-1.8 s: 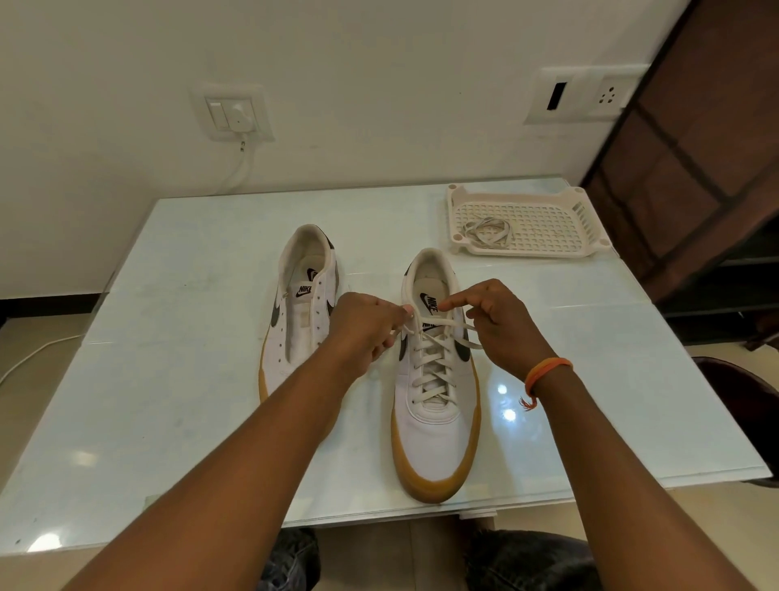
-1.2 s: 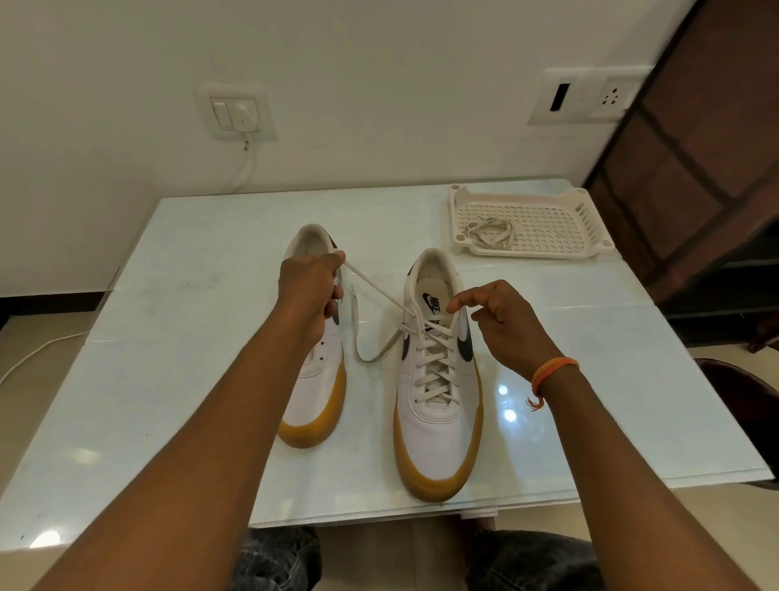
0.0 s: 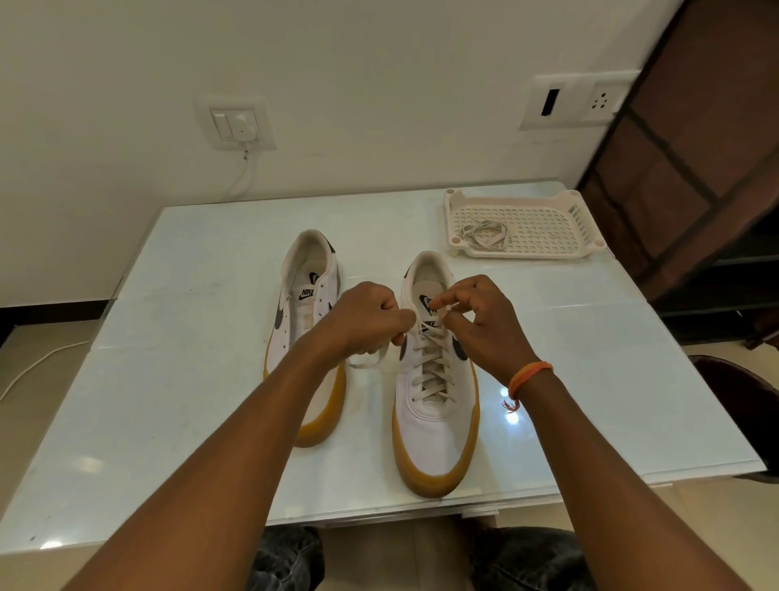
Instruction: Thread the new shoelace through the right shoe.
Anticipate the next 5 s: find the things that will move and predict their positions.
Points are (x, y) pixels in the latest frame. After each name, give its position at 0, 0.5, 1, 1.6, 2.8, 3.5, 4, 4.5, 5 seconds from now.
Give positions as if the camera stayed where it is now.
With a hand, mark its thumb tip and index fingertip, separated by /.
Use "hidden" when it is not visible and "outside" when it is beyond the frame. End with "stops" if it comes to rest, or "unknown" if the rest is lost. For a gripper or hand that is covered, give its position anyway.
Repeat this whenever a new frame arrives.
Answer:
white shoelace: (431, 353) (412, 349) (434, 374) (437, 366) (432, 363) (432, 367) (433, 367) stops
left hand: (405, 324)/(394, 333) (418, 293)/(434, 287) (410, 369)/(423, 354) (425, 389)/(417, 404) (421, 293)/(425, 298) (423, 313)/(437, 314) (434, 314)/(444, 308) (446, 312)/(450, 309) (446, 313)/(443, 294)
right hand: (442, 313)/(429, 306) (399, 351)/(388, 347) (458, 361)/(461, 317) (477, 327)/(462, 329) (485, 329)/(484, 332) (477, 329)/(471, 337) (471, 334)/(466, 339) (459, 324)/(456, 318) (456, 324)/(454, 319)

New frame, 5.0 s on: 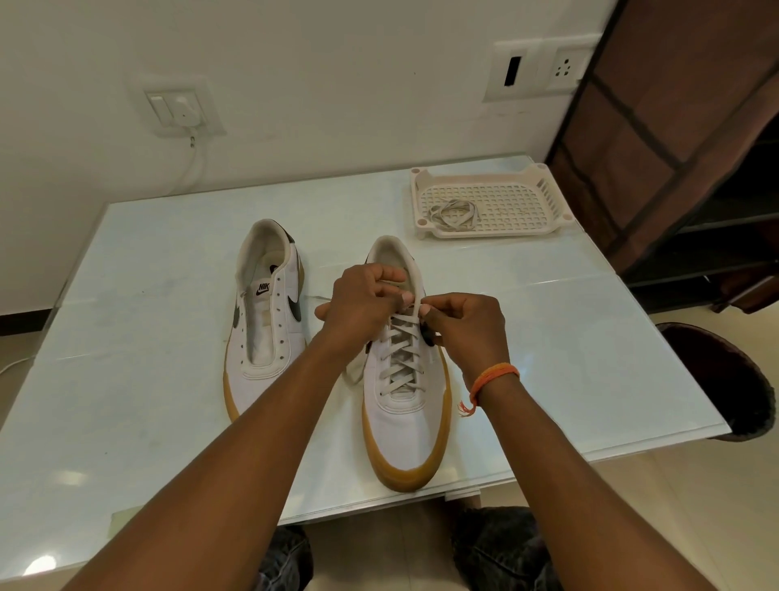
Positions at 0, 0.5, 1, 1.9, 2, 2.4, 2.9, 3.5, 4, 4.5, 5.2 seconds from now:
left hand: (411, 299)/(407, 279) (371, 283)/(388, 277) (378, 291)/(392, 283) (380, 291)/(391, 283) (380, 291)/(391, 283) (400, 299)/(400, 298) (377, 284)/(396, 293) (401, 301)/(397, 300) (397, 310)/(398, 302) (397, 294)/(396, 307) (408, 305)/(408, 301)
right hand: (422, 309)/(420, 304) (518, 280)/(512, 274) (419, 308)/(423, 322) (507, 278)/(500, 276) (512, 276)/(505, 273) (429, 311)/(429, 298) (422, 314)/(422, 308) (435, 288)/(433, 306) (423, 314)/(420, 304) (425, 305)/(424, 307) (437, 314)/(430, 306)

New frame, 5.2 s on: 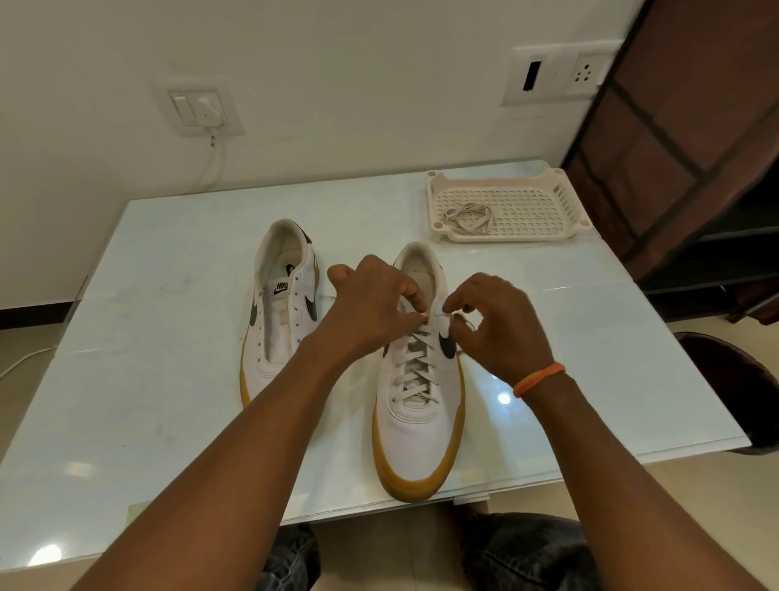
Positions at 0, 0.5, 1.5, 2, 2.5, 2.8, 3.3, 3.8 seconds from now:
white sneaker with gum sole: (417, 380) (417, 381) (418, 380) (418, 381) (421, 366) (469, 346) (524, 319) (535, 315)
white shoelace: (416, 359) (416, 365) (416, 350) (418, 349) (540, 305) stops
left hand: (426, 308)/(426, 304) (425, 305)/(424, 312) (403, 292)/(391, 275) (393, 332)/(383, 342) (427, 399)/(391, 369) (487, 415)/(463, 355) (543, 390)/(520, 327) (369, 332)/(350, 286)
right hand: (454, 318)/(448, 310) (445, 313)/(444, 316) (506, 268)/(502, 303) (556, 295)/(545, 317) (436, 368)/(443, 362) (485, 353)/(493, 341) (554, 331)/(548, 318) (445, 319)/(454, 293)

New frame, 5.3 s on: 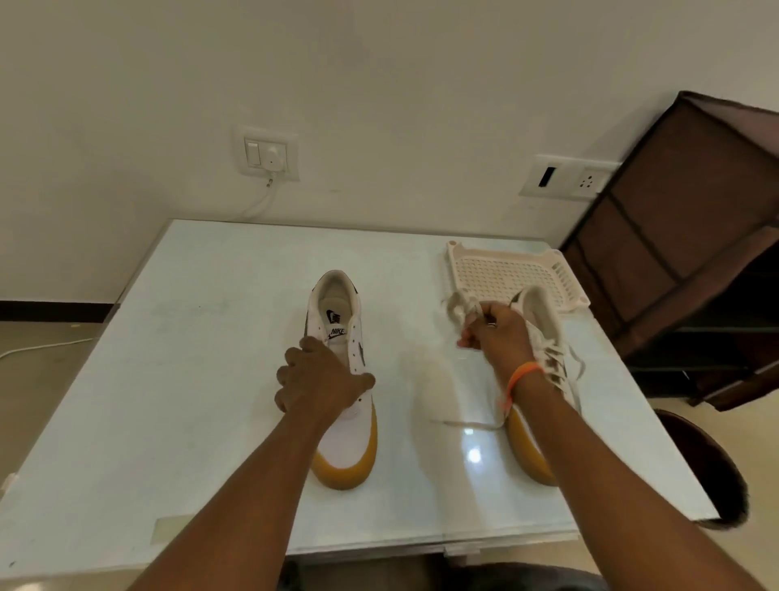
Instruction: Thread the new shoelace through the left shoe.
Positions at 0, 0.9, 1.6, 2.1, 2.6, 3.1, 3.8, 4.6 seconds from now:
white sneaker with gum sole: (341, 380) (388, 430) stops
white shoelace: (464, 310) (438, 392) (435, 427) (435, 424) (404, 379) (428, 398) (450, 396) (488, 432)
left hand: (379, 381)/(308, 347) (418, 369)/(438, 373) (424, 394)/(433, 396) (415, 382)/(423, 400) (378, 336)/(376, 346) (425, 351)/(433, 366) (435, 364)/(439, 383) (495, 412)/(484, 411)
right hand: (470, 324)/(466, 327) (480, 425)/(473, 402) (561, 422)/(551, 404) (457, 404)/(448, 410) (476, 429)/(471, 433) (440, 390)/(432, 398) (473, 381)/(461, 365) (486, 368)/(487, 356)

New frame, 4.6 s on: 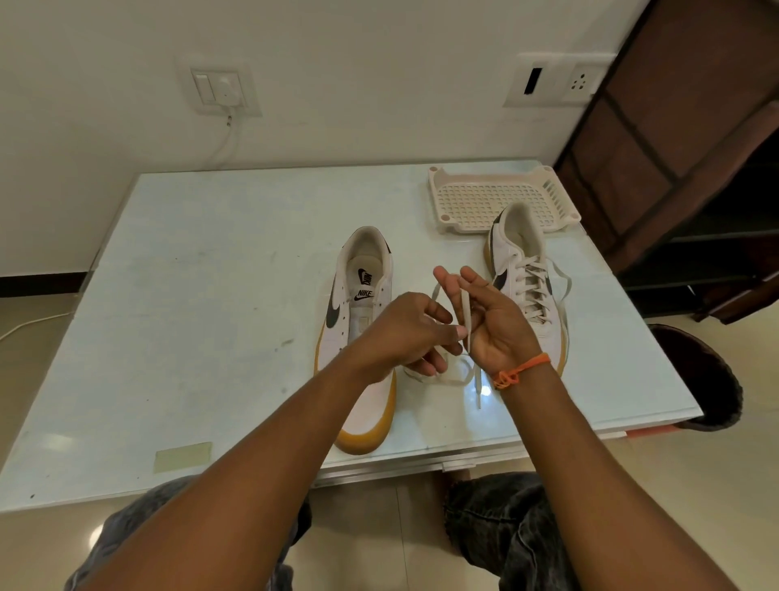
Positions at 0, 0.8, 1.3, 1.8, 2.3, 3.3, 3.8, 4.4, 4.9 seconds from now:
white sneaker with gum sole: (357, 331) (357, 331) (357, 331) (351, 346) stops
white shoelace: (460, 347) (416, 352) (429, 323) (445, 355) (443, 354) (309, 357) (301, 350) (281, 341) (321, 348)
left hand: (464, 326)/(454, 327) (384, 333)/(378, 325) (351, 346)/(349, 323) (338, 373)/(329, 364) (337, 370)/(334, 369) (247, 338)/(239, 346) (253, 324)/(229, 328) (347, 359)/(333, 382) (319, 330)/(314, 336)
right hand: (457, 285)/(459, 274) (416, 309)/(426, 296) (367, 345)/(362, 346) (367, 360)/(364, 359) (353, 357)/(352, 352) (347, 361)/(357, 355) (363, 353)/(358, 355) (366, 343)/(350, 341) (367, 344)/(354, 345)

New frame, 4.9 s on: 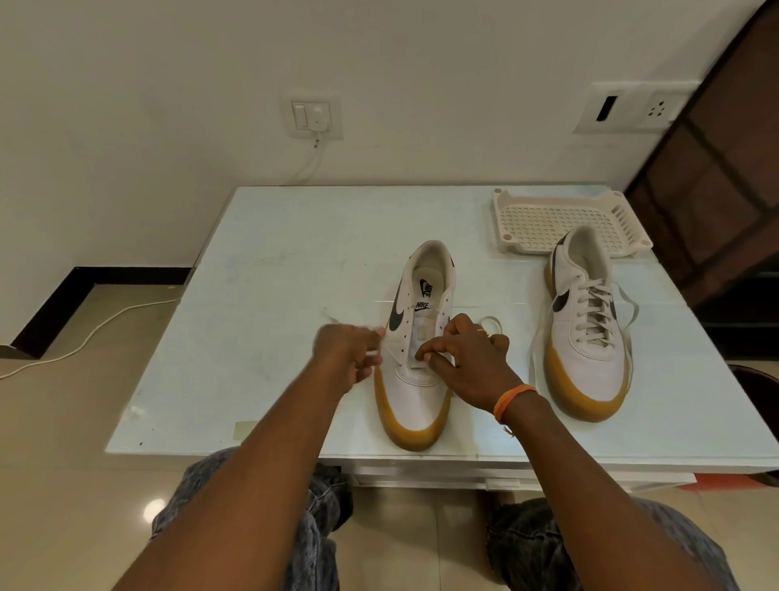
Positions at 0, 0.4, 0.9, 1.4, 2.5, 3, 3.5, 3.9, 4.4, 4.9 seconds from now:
white shoelace: (383, 347) (346, 322) (328, 326) (338, 334) (398, 361) (404, 368) (462, 349) (514, 311) (501, 280) (507, 369)
left hand: (384, 330)/(378, 335) (272, 253)/(269, 260) (378, 347)/(358, 365) (405, 362)/(394, 371) (385, 346)/(376, 344) (377, 346)/(351, 351) (460, 357)/(462, 334) (504, 326)/(498, 313) (473, 268)/(478, 259) (514, 337)/(503, 341)
right hand: (427, 347)/(414, 347) (428, 347)/(416, 352) (429, 352)/(418, 354) (428, 354)/(417, 355) (447, 385)/(452, 386) (466, 381)/(470, 362) (495, 344)/(496, 345) (566, 287)/(560, 296) (566, 284)/(544, 301) (544, 291)/(539, 299)

